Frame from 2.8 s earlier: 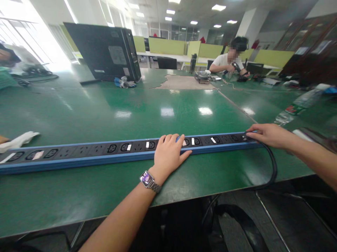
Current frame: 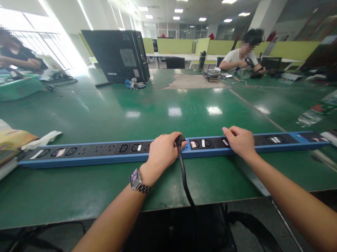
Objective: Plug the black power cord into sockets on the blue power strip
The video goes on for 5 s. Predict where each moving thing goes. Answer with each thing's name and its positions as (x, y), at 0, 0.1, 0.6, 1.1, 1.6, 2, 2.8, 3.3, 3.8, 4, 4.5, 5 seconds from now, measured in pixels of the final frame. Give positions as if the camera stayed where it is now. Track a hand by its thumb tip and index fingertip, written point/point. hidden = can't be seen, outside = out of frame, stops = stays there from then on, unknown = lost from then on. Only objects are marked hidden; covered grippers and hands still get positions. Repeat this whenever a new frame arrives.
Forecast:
black power cord with plug: (184, 175) (180, 176) (185, 175) (185, 176) (179, 179) (129, 186) (187, 177) (190, 177) (190, 177) (199, 177) (245, 176) (258, 173)
left hand: (185, 143)/(181, 137) (184, 142)/(182, 139) (188, 141)/(186, 138) (187, 143)/(184, 140) (179, 136)/(177, 127) (146, 145)/(145, 136) (186, 142)/(185, 134) (186, 152)/(182, 135) (182, 156)/(177, 137) stops
right hand: (224, 129)/(228, 138) (224, 129)/(227, 138) (224, 129)/(227, 139) (225, 129)/(228, 139) (224, 130)/(227, 139) (223, 131)/(227, 139) (223, 131)/(226, 139) (223, 131)/(226, 138) (188, 132)/(194, 128) (185, 137)/(183, 131) (222, 139)/(221, 138) (237, 127)/(236, 125)

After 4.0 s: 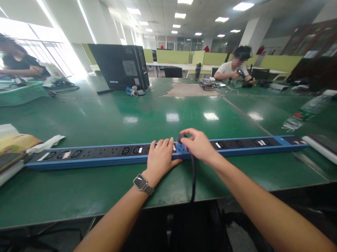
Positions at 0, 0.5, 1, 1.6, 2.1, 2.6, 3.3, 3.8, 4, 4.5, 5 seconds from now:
black power cord with plug: (194, 175) (235, 174) (245, 171) (282, 174) (257, 172) (231, 176) (232, 169) (194, 178) (192, 176) (130, 180) (140, 182)
right hand: (182, 140)/(180, 134) (214, 142)/(214, 141) (226, 131)/(225, 129) (253, 142)/(254, 141) (228, 135)/(228, 135) (212, 143)/(214, 143) (200, 127)/(205, 127) (178, 143)/(183, 143) (185, 134)/(191, 143) (200, 133)/(205, 142) (200, 134)/(205, 143)

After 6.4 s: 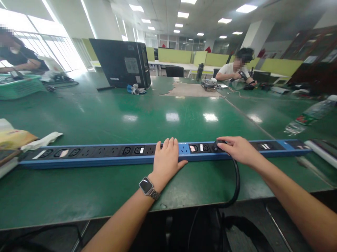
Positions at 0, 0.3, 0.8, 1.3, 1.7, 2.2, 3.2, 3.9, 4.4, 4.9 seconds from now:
black power cord with plug: (237, 178) (231, 183) (288, 177) (281, 177) (238, 177) (234, 178) (188, 180) (147, 185) (181, 177) (189, 178)
left hand: (186, 159)/(178, 140) (186, 159)/(178, 140) (187, 160)/(182, 140) (187, 159)/(182, 140) (188, 160)/(182, 140) (218, 158)/(215, 139) (187, 143)/(189, 134) (156, 153)/(158, 145) (186, 138)/(186, 130) (189, 153)/(191, 141)
right hand: (218, 142)/(216, 141) (214, 147)/(213, 142) (256, 140)/(255, 137) (254, 145)/(255, 142) (217, 140)/(220, 142) (218, 135)/(219, 143) (222, 135)/(224, 142) (222, 136)/(224, 142) (221, 135)/(223, 142) (220, 134)/(221, 141)

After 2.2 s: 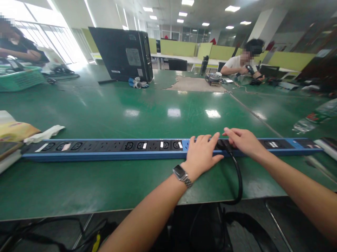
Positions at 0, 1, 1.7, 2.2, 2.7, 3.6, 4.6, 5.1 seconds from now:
black power cord with plug: (240, 176) (193, 178) (150, 180) (185, 174) (193, 175) (237, 180) (295, 179) (271, 179)
left hand: (223, 156)/(220, 135) (192, 139)/(193, 130) (159, 149)/(161, 141) (191, 134)/(191, 126) (193, 150)/(195, 137) (193, 155)/(184, 136) stops
right hand: (224, 132)/(224, 140) (227, 132)/(229, 140) (227, 133)/(229, 140) (227, 132)/(228, 139) (226, 131)/(226, 138) (220, 142)/(222, 145) (264, 143)/(265, 142) (240, 133)/(239, 133)

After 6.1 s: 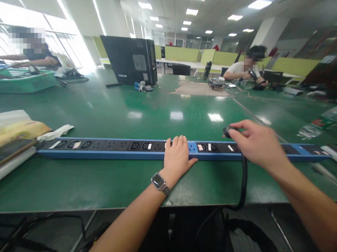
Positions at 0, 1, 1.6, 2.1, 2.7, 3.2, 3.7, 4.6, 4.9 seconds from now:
black power cord with plug: (244, 174) (184, 172) (151, 180) (186, 178) (208, 176) (241, 180) (292, 176) (323, 180) (246, 181)
left hand: (196, 157)/(187, 137) (180, 123)/(178, 113) (161, 148)/(162, 140) (191, 142)/(192, 132) (191, 158)/(186, 138) (191, 158)/(186, 138) (192, 157)/(188, 138) stops
right hand: (227, 131)/(225, 130) (208, 134)/(206, 140) (207, 136)/(206, 142) (206, 135)/(207, 143) (197, 137)/(195, 129) (226, 145)/(223, 144) (274, 121)/(269, 115) (258, 116)/(254, 113) (225, 141)/(223, 140)

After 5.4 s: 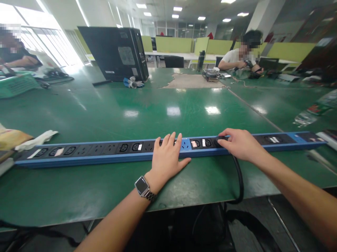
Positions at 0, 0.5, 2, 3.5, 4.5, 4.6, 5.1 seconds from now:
black power cord with plug: (241, 178) (195, 177) (187, 175) (239, 183) (297, 180) (246, 186) (157, 180)
left hand: (188, 159)/(182, 136) (184, 143)/(186, 135) (184, 140)/(183, 131) (188, 157)/(184, 138) (196, 156)/(189, 129) (201, 152)/(195, 123) (161, 150)/(161, 140)
right hand: (220, 141)/(220, 140) (209, 128)/(206, 131) (209, 137)/(208, 143) (219, 143)/(219, 139) (248, 128)/(245, 125) (209, 141)/(207, 133) (223, 133)/(223, 135)

